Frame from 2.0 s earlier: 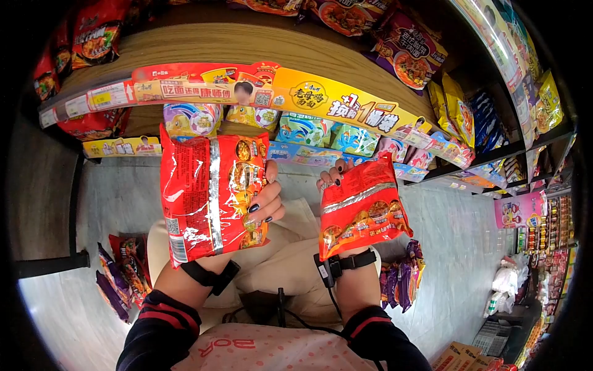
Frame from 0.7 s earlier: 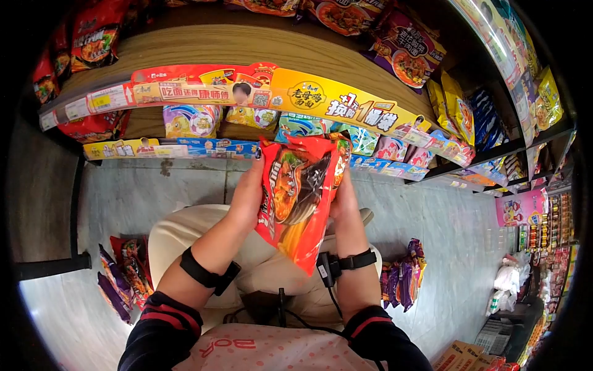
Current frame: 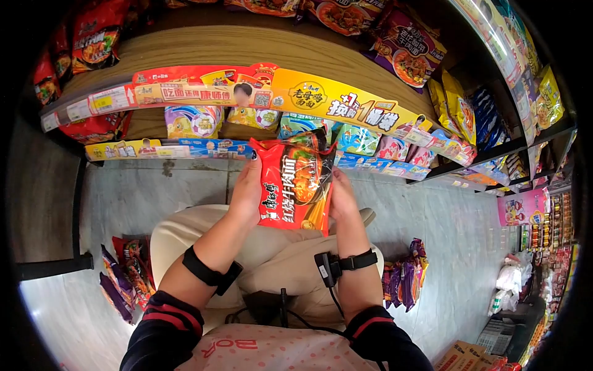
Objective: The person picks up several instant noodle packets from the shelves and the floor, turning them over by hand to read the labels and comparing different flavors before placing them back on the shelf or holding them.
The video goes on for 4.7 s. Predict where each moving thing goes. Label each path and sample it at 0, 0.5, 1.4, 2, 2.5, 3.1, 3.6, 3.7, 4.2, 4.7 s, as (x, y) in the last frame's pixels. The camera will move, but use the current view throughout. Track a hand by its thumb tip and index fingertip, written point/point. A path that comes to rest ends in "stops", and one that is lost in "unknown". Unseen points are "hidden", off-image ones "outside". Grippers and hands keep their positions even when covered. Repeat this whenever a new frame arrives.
left hand: (255, 154)/(271, 152) (254, 152)/(262, 152) (288, 172)/(264, 148) stops
right hand: (320, 166)/(314, 163) (308, 182)/(315, 153) (321, 172)/(321, 151) (320, 172)/(320, 153) unknown

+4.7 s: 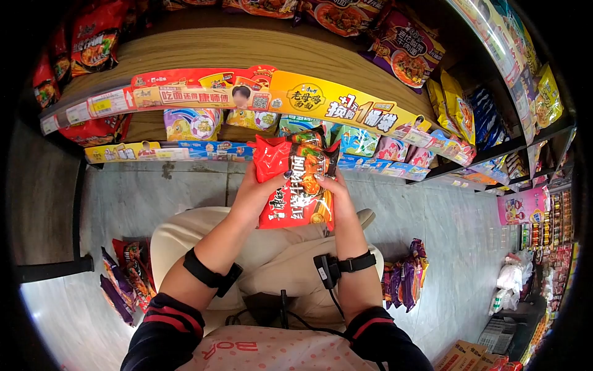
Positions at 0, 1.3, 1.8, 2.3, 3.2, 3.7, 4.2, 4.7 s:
right hand: (319, 175)/(318, 155) (319, 175)/(319, 156) (318, 175)/(318, 156) (318, 175)/(319, 156) (346, 181)/(351, 177) (352, 168)/(350, 174) (347, 171)/(340, 183) (344, 163)/(347, 163)

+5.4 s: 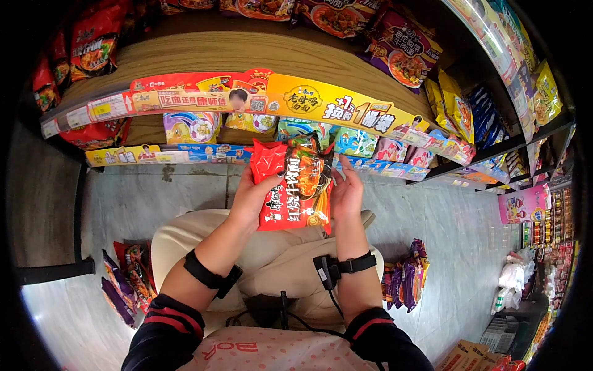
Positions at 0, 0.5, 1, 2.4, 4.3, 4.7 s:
right hand: (346, 168)/(343, 154) (344, 168)/(340, 154) (341, 171)/(338, 158) (343, 171)/(340, 167) (330, 175)/(336, 159) (329, 178)/(334, 159)

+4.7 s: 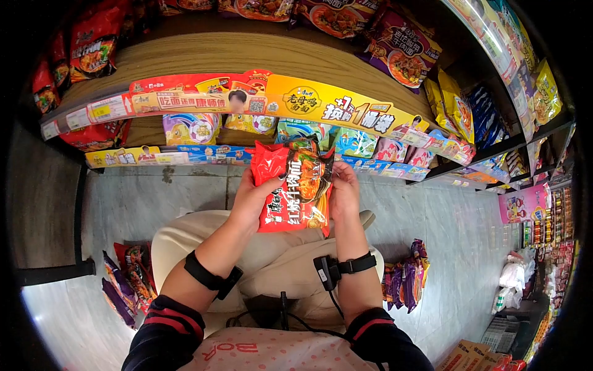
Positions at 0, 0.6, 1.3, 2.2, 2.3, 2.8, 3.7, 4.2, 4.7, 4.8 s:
right hand: (329, 178)/(333, 160) (329, 179)/(332, 161) (330, 174)/(337, 159) (330, 174)/(332, 161) (329, 173)/(331, 160) (331, 172)/(332, 162) (334, 174)/(335, 172) stops

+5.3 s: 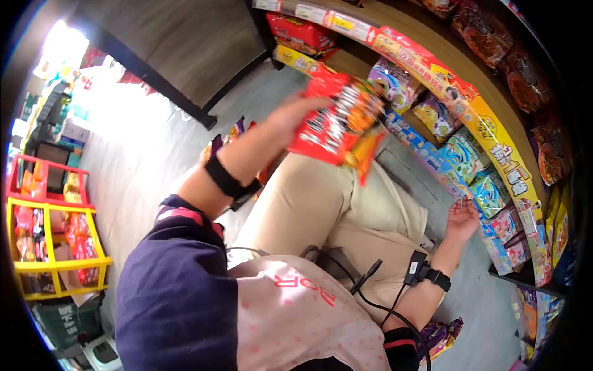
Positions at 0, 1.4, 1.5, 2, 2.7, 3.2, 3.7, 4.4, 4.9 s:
red braised beef noodle packet: (335, 119) (224, 241) (224, 241) hidden hidden hidden hidden hidden hidden
purple pickled cabbage beef noodle packet: (552, 153) (552, 153) (552, 153) (552, 153) (557, 169) (562, 204) (429, 167) (430, 147) (433, 153)
purple pickled cabbage beef noodle packet: hidden hidden hidden hidden hidden (550, 232) (455, 195) (461, 198) (465, 200)
left hand: (330, 99)/(332, 94) (312, 74)/(323, 62) (406, 52)/(412, 40) unknown
right hand: (470, 203)/(470, 199) (472, 203)/(473, 211) (473, 204)/(474, 213) (484, 207)/(483, 217) (486, 209)/(483, 221) (493, 212)/(492, 209) (471, 195)/(464, 181) unknown

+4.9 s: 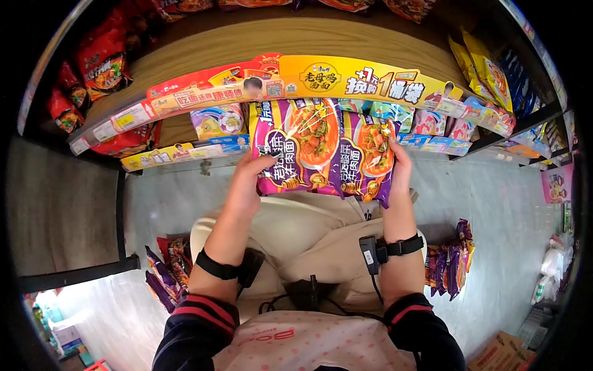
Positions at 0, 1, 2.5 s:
purple pickled cabbage beef noodle packet: (295, 147) hidden (281, 168)
purple pickled cabbage beef noodle packet: (363, 158) (365, 157) (409, 193)
right hand: (390, 136)/(373, 127) (391, 137)/(375, 129) (400, 151)/(382, 145)

